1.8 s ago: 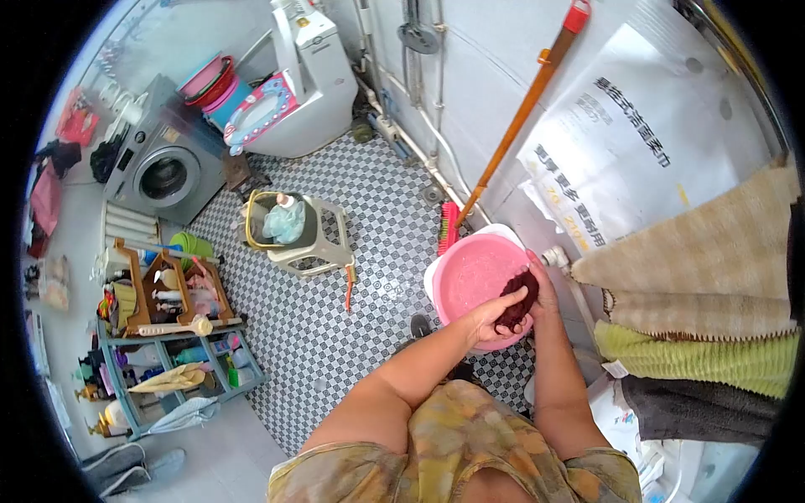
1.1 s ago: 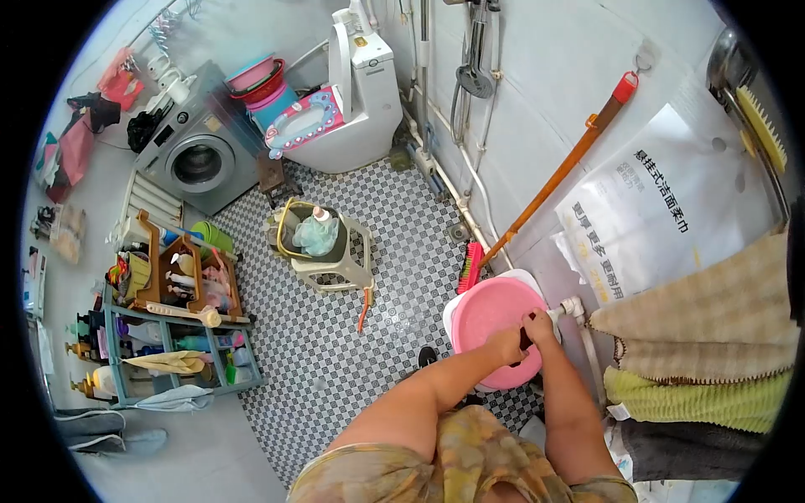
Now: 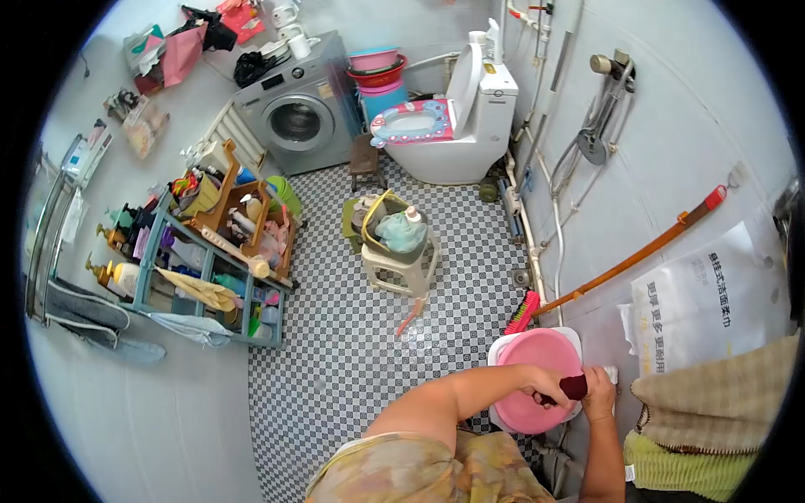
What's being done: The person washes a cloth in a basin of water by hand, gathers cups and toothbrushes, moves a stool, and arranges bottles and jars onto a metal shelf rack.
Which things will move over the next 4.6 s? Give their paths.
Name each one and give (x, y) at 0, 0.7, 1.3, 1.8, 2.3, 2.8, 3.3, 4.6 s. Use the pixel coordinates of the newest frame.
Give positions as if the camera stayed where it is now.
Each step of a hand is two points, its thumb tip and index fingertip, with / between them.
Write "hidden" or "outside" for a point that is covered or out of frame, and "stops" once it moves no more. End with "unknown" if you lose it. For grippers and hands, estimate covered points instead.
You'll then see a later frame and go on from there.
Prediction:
dark red cloth: (570, 387) (559, 394) (560, 396) (555, 390) (485, 371) (380, 353) (261, 353) (226, 376)
left hand: (569, 406)/(567, 398) (541, 393)/(558, 378) (543, 397)/(558, 382) (537, 404)/(539, 390) (482, 393)/(475, 370) (363, 360)/(379, 345) (261, 359)/(267, 336) (199, 365)/(212, 345)
right hand: (585, 382)/(586, 369) (558, 403)/(564, 397) (557, 404)/(564, 398) (557, 404)/(568, 377) (505, 373)/(495, 369) (389, 333)/(398, 317) (244, 337)/(258, 321) (248, 369)/(246, 352)

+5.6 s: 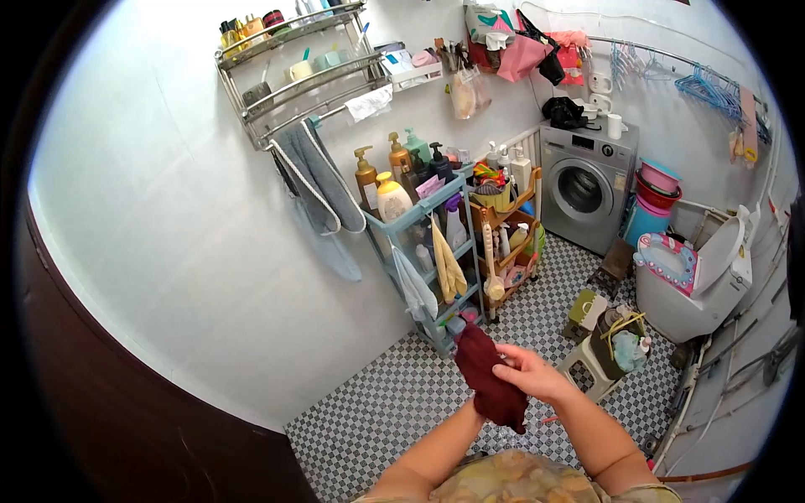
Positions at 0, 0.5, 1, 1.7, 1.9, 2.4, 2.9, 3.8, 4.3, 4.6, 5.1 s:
dark red cloth: (491, 380) (496, 370) (447, 377) (351, 344) (358, 340) (378, 273) (424, 233) (425, 206) (392, 193) (384, 210) (392, 219)
left hand: (496, 358)/(514, 351) (501, 369)/(511, 352) (435, 382)/(428, 360) (332, 331)/(341, 315) (338, 325)/(347, 311) (369, 252)/(379, 246) (404, 224)/(414, 224) (377, 238)/(383, 240) (371, 206)/(367, 199) (366, 204)/(364, 201) (371, 210)/(367, 206)
right hand: (499, 368)/(491, 346) (533, 333)/(540, 314) (414, 400)/(404, 366) (383, 326)/(382, 334) (367, 317)/(357, 332) (394, 247)/(393, 254) (445, 193)/(439, 196) (422, 177)/(418, 169) (388, 169)/(384, 162) (392, 182)/(389, 178) (408, 170)/(412, 170)

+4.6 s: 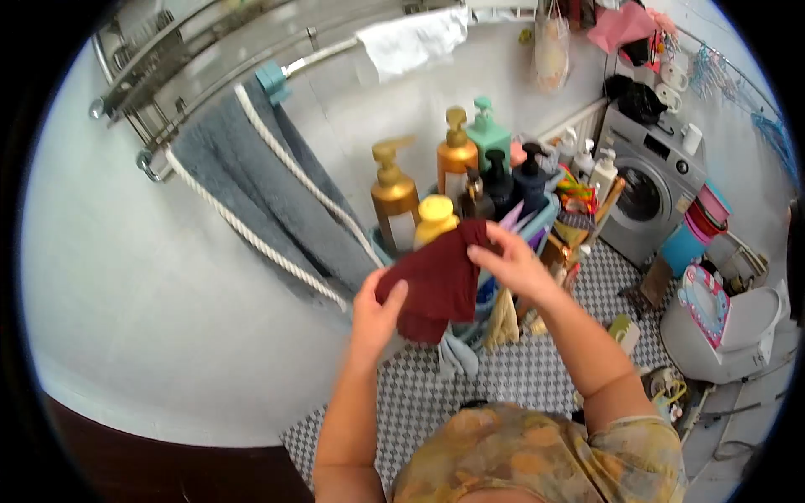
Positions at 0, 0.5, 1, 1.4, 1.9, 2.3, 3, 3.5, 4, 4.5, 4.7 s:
clear ribbed cup with blue and white toothbrush: hidden outside outside outside outside outside outside (666, 62) (709, 153) (694, 153) (693, 173)
left hand: (405, 285)/(397, 268) (411, 285)/(402, 272) (367, 292)/(369, 289) (326, 302)/(331, 302) (296, 289)/(303, 289) (295, 259)/(300, 258) outside outside outside unknown
right hand: (471, 252)/(461, 234) (503, 220)/(508, 219) outside outside outside outside outside (717, 83)/(716, 107) (745, 184)/(740, 203) (732, 182)/(728, 200) (729, 200)/(725, 217)

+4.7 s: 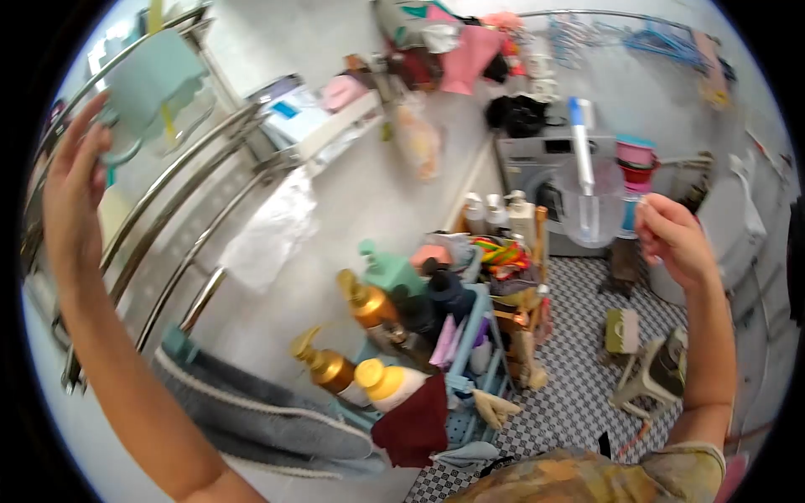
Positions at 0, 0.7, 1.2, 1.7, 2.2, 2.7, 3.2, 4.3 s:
clear ribbed cup with blue and white toothbrush: (591, 204) (659, 216) (690, 200) (656, 162) (605, 132) (570, 122) stops
mint green cup with yellow toothbrush: (157, 88) (488, 119) (573, 142) (549, 125) (537, 123) (547, 125) stops
left hand: (104, 129)/(105, 101) (496, 119)/(475, 88) (581, 138)/(570, 121) (547, 124)/(541, 115) (534, 124)/(529, 116) (546, 127)/(542, 121) (548, 126)/(542, 120) (551, 123)/(542, 118)
right hand: (644, 206)/(648, 227) (689, 226)/(690, 239) (712, 209)/(711, 222) (672, 168)/(672, 178) (616, 135)/(615, 142) (579, 122)/(580, 127) (574, 119)/(574, 124) (582, 114)/(590, 105)

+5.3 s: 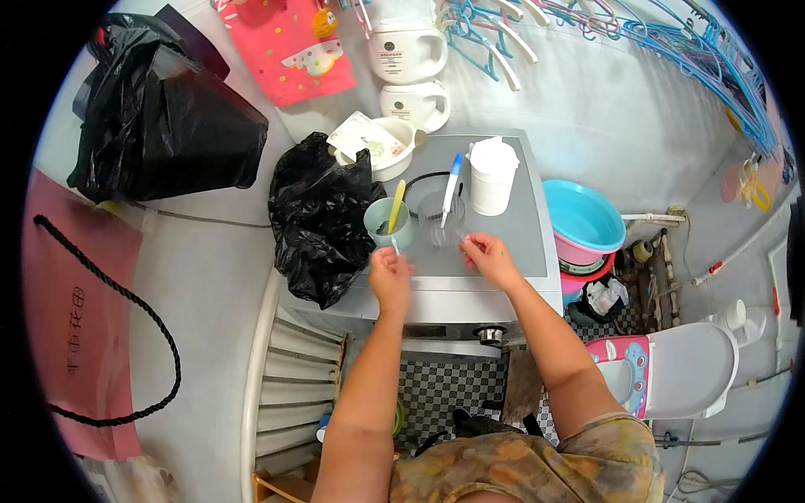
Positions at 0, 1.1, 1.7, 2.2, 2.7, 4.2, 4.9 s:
left hand: (402, 256)/(392, 251) outside unknown
right hand: (463, 244)/(460, 249) (308, 466)/(294, 451) outside unknown

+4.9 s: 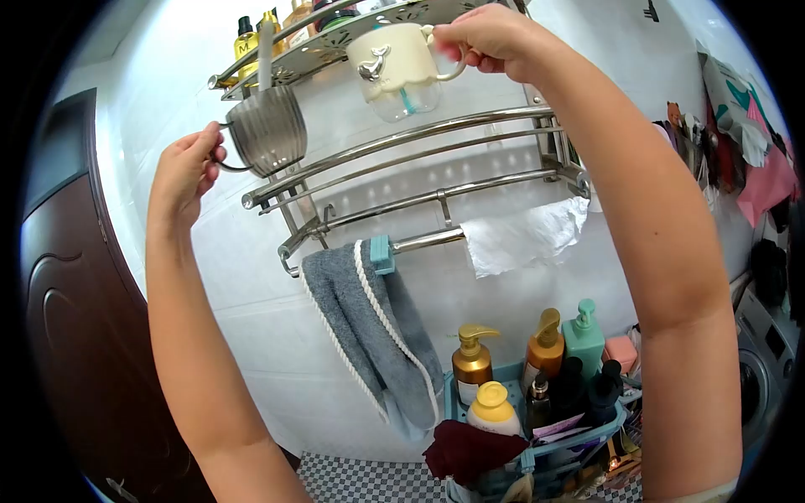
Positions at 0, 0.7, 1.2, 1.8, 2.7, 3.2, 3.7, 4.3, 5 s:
cream cup with teal toothbrush: (395, 69) (715, 177) hidden hidden hidden hidden hidden hidden hidden
smoky grey ribbed cup with white toothbrush: (267, 130) (511, 122) (774, 272) (791, 308) (788, 305) (786, 298) (787, 299) (786, 309) (786, 309)
left hand: (219, 122)/(222, 141) (420, 96)/(428, 121) (765, 264)/(761, 274) (781, 306)/(779, 311) (781, 313)/(780, 316) (780, 308)/(779, 312) (782, 310)/(781, 313) (761, 337)/(759, 336) (761, 385)/(761, 383)
right hand: (439, 36)/(450, 52) (759, 158)/(756, 177) unknown

